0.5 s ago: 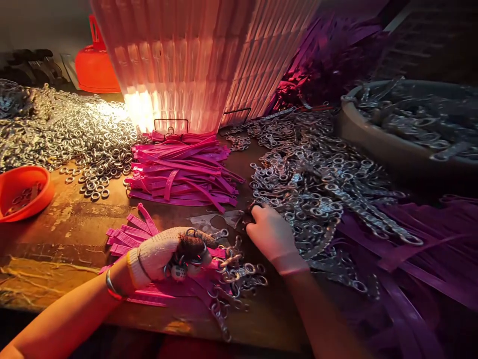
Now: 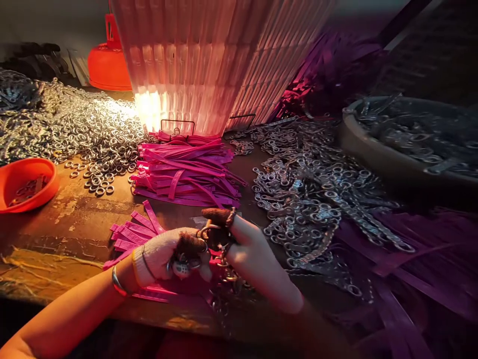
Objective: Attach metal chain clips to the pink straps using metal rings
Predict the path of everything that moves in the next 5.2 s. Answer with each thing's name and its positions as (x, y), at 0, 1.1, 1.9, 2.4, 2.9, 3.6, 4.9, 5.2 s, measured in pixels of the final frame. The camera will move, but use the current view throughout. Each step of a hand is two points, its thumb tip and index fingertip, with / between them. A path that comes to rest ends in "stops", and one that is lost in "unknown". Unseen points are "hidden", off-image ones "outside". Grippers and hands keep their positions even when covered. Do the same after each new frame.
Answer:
pink strap: hidden hidden (201, 216) (178, 267) (166, 258) (180, 287) hidden hidden
metal chain clip: (223, 241) (217, 240) (248, 268) (214, 279) (186, 289) (204, 228) hidden hidden
handful of metal rings: (188, 259) (189, 241) (174, 247) (151, 241) (151, 221) hidden hidden (188, 237)
left hand: (205, 239)/(213, 248) (204, 219)/(200, 233) (190, 230)/(192, 232) (160, 223)/(171, 219) (166, 203)/(160, 215) (193, 232)/(192, 239) (169, 236)/(175, 242) (195, 226)/(189, 239)
right hand: (217, 236)/(200, 217) (216, 236)/(210, 240) (228, 247)/(222, 249) unknown

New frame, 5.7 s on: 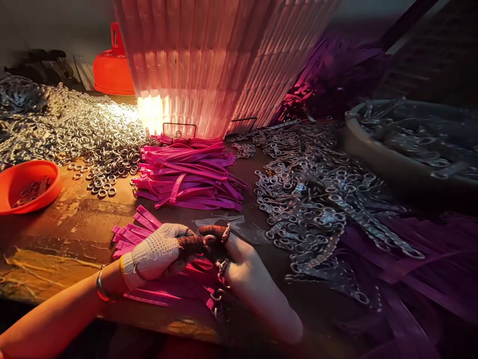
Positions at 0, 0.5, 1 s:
metal chain clip: (223, 255) (203, 253) (202, 231)
left hand: (207, 240)/(196, 256) (192, 244)/(188, 252) (171, 206)/(176, 207)
right hand: (208, 249)/(198, 234) (212, 261)/(199, 250) (192, 230)/(191, 239)

